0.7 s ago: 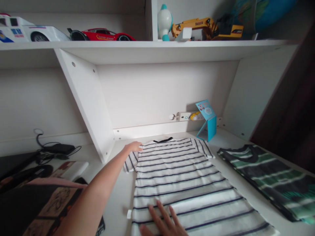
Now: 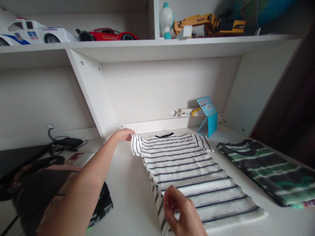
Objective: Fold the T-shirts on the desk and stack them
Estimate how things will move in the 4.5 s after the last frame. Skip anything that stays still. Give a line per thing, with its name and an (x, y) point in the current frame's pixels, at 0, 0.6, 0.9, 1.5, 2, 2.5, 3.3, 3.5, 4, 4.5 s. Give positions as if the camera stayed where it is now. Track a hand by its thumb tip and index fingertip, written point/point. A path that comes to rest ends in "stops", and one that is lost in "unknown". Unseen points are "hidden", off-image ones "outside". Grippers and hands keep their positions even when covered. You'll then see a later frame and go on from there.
white T-shirt with black stripes: (183, 176) (193, 177) (193, 176) (190, 180) (192, 180) (179, 186) (182, 182) (180, 181) (176, 173) (178, 173)
left hand: (136, 135)/(136, 134) (163, 130)/(163, 130) (160, 135)/(161, 133) (172, 151)/(169, 144) (170, 150)/(168, 143) (155, 138)/(157, 138) (165, 138)/(164, 138) (162, 139)/(162, 138) (157, 141)/(158, 139) (159, 141)/(159, 139)
right hand: (165, 210)/(165, 208) (187, 217)/(183, 219) (175, 222)/(171, 205) (195, 168)/(191, 163) (205, 144)/(207, 144) (167, 156)/(164, 150) (219, 213)/(217, 213) (206, 199)/(204, 204) (178, 135)/(178, 135) (177, 133)/(178, 133)

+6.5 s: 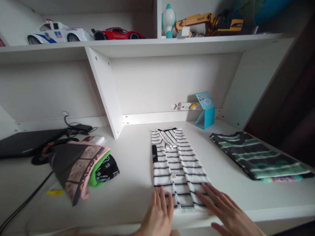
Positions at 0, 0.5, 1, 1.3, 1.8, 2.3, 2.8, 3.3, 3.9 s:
white T-shirt with black stripes: (176, 168) (184, 160) (180, 158) (180, 158) (184, 151) (180, 161) (175, 163) (175, 162) (183, 171)
left hand: (170, 219)/(173, 198) (162, 146)/(163, 147) (160, 142)/(161, 139) (161, 142)/(162, 139) (159, 133)/(163, 132) (166, 153)/(169, 149) (155, 147)/(157, 147) (159, 160)/(154, 146) (172, 168)/(168, 158)
right hand: (211, 225)/(199, 196) (196, 145)/(197, 147) (188, 140)/(191, 140) (190, 138)/(192, 138) (191, 166)/(182, 160) (191, 166)/(187, 160) (196, 158)/(193, 153) (193, 157)/(195, 157) (205, 160)/(201, 159)

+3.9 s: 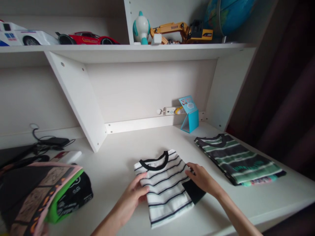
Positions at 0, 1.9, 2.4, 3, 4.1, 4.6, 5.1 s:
white T-shirt with black stripes: (165, 187) hidden (231, 157) stops
dark gray T-shirt with comic print: (32, 195) hidden (35, 176) hidden (155, 165) (158, 144) (168, 171)

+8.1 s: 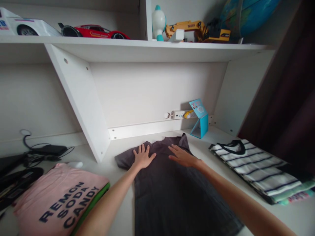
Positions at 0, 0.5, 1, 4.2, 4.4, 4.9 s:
dark gray T-shirt with comic print: (175, 190) (171, 187) (171, 190) (182, 188) (183, 188) (181, 190)
left hand: (156, 153)/(149, 146) (154, 152)/(148, 145) (144, 154)/(142, 147) (157, 155)/(155, 147) (148, 150)/(145, 143) (149, 153)/(147, 145)
right hand: (172, 156)/(172, 148) (178, 156)/(177, 148) (189, 172)/(185, 163) unknown

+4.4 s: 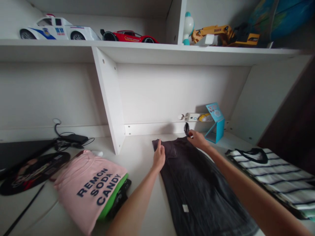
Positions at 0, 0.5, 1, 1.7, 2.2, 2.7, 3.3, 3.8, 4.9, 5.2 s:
dark gray T-shirt with comic print: (198, 187) (196, 188) (195, 187) (189, 185) (184, 180) (184, 181) (189, 184) (189, 189) (195, 180) (197, 176)
left hand: (163, 147)/(160, 140) (164, 150)/(161, 142) (163, 150)/(162, 143) (163, 150)/(163, 143) (164, 150)/(162, 143) (164, 150)/(164, 144) (168, 153)/(169, 149) (170, 153)/(170, 148) unknown
right hand: (185, 138)/(187, 137) (222, 192)/(217, 180) (226, 192)/(224, 183) (189, 147)/(190, 150) (179, 140)/(181, 139) (177, 143)/(177, 139) (205, 210)/(193, 180) (234, 233)/(217, 212) unknown

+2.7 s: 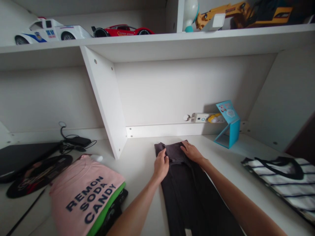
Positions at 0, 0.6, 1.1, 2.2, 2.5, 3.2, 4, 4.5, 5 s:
dark gray T-shirt with comic print: (190, 193) (194, 201) (194, 206) (202, 198) (205, 195) (193, 187) (201, 180) (199, 186) (201, 205)
left hand: (167, 157)/(167, 149) (171, 160)/(172, 155) (173, 159)/(173, 154) unknown
right hand: (182, 148)/(183, 142) outside/(199, 198) outside unknown

